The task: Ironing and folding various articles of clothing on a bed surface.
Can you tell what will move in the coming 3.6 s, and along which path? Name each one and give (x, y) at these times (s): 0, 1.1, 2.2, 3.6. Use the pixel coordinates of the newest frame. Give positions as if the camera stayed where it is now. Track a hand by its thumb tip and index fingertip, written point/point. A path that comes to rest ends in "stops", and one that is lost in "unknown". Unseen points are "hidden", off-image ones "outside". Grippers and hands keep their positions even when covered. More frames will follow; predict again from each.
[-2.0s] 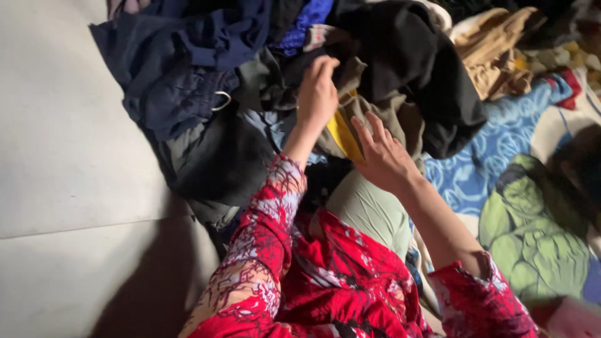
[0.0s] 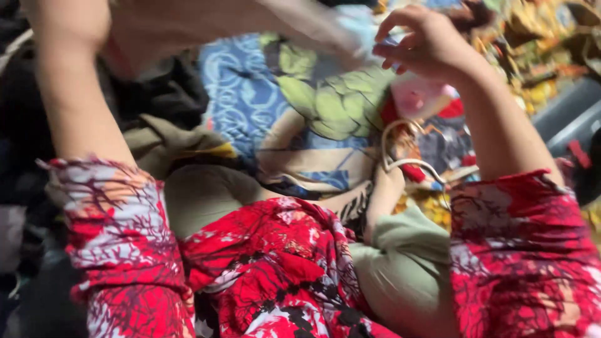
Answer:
grey and light blue T-shirt: hidden (270, 52) (275, 93) (303, 70)
pink and white iron: (418, 94) (463, 89) (470, 86) (470, 86)
right hand: (382, 43)/(387, 33) (445, 111)/(461, 106) (334, 95)/(336, 97) (416, 96)/(418, 72)

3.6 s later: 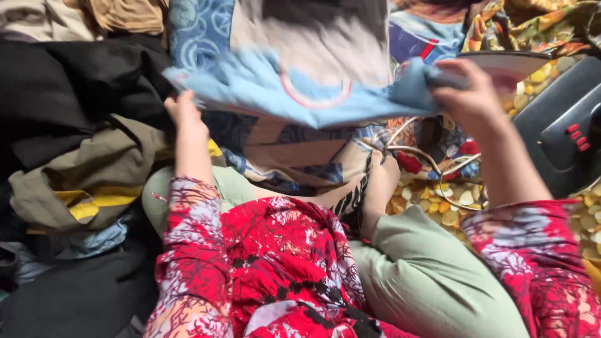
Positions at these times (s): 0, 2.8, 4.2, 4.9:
grey and light blue T-shirt: (310, 61) (346, 27) (319, 142) (314, 133)
left hand: (189, 87)/(177, 80) (150, 52)/(143, 27) (255, 82)/(248, 82) (263, 69)/(256, 68)

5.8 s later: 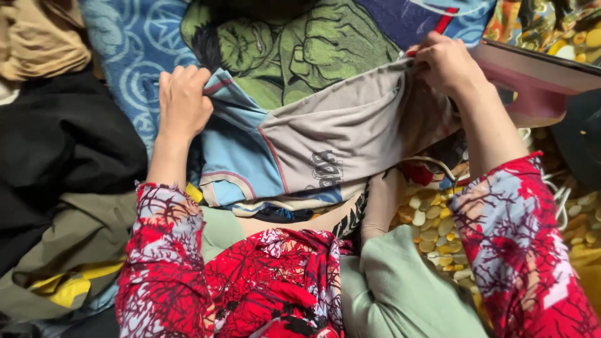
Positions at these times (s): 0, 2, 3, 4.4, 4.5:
grey and light blue T-shirt: (324, 136) (305, 31) (300, 114) (294, 100) (296, 98)
left hand: (200, 91)/(205, 84) (1, 59)/(17, 58) (189, 93)/(171, 93) (188, 135)/(180, 145) (186, 137)/(180, 147)
right hand: (423, 74)/(416, 64) outside (409, 82)/(413, 56) (281, 185)/(274, 173) (288, 176)/(281, 164)

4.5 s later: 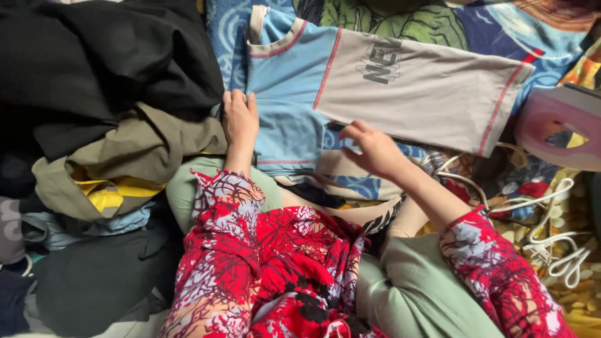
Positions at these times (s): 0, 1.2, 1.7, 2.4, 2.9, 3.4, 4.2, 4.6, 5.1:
grey and light blue T-shirt: (366, 86) (375, 89) (366, 75) (369, 98) (364, 94) (348, 96) stops
pink and white iron: (562, 129) (562, 129) (562, 129) (562, 129) (562, 129) (562, 129) outside (433, 103) (405, 89)
left hand: (253, 91)/(243, 99) (216, 28)/(234, 33) (255, 98)/(254, 102) (299, 54)/(293, 44) (323, 43)/(320, 23) (358, 70)/(350, 35) (410, 108)/(417, 90) (322, 118)/(291, 56) (318, 134)/(286, 60)
right hand: (344, 152)/(342, 139) (599, 91)/(587, 96) (518, 103)/(519, 107) (500, 71)/(506, 47) (442, 55)/(464, 33) (461, 82)/(496, 58) (587, 107)/outside (397, 117)/(428, 107) (374, 107)/(398, 90)

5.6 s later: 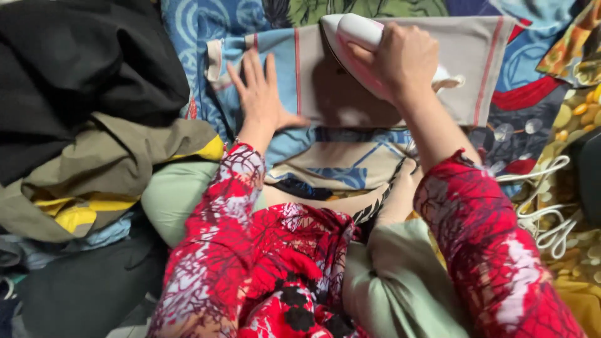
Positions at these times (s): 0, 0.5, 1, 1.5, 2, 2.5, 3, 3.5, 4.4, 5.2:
pink and white iron: (380, 58) (379, 81) (375, 75) (395, 97) (421, 86) (474, 40) (498, 52) (494, 95) (438, 105) (276, 93)
left hand: (307, 119)/(267, 43) (293, 125)/(261, 34) (294, 123)/(261, 33) (295, 125)/(262, 32) (308, 110)/(269, 23) (334, 115)/(319, 24) (334, 114)/(322, 24) (334, 114)/(319, 22) (221, 86)/(205, 75) (214, 79)/(210, 87)
right hand: (351, 49)/(388, 42) (354, 105)/(371, 84) (342, 90)/(371, 73) (363, 119)/(389, 102) (389, 104)/(419, 89) (434, 68)/(478, 52) (478, 65)/(505, 49) (456, 122)/(486, 103) (402, 128)/(443, 115) (258, 123)/(279, 96)

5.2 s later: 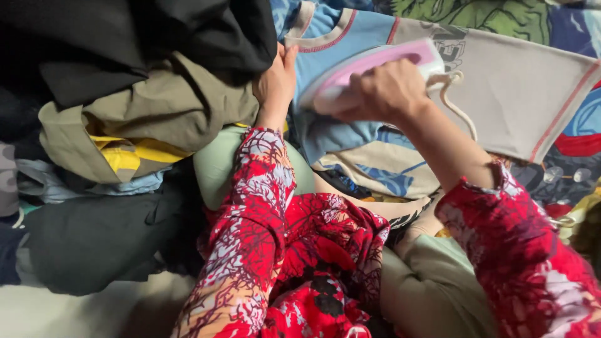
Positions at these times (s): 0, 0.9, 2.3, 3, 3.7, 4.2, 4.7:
pink and white iron: (371, 77) (365, 69) (379, 47) (411, 59) (377, 87) (376, 93) (380, 98)
left hand: (296, 48)/(285, 56) (296, 61)/(289, 47) (310, 7)/(304, 19) (309, 7)/(304, 16) (306, 28)/(295, 33) (300, 70)/(291, 68) (297, 66)/(291, 66)
right hand: (339, 103)/(368, 82) (323, 89)/(358, 75) (341, 45)/(379, 41) (382, 56)/(418, 49) (340, 113)/(368, 95) (336, 110)/(366, 98) (343, 111)/(372, 102)

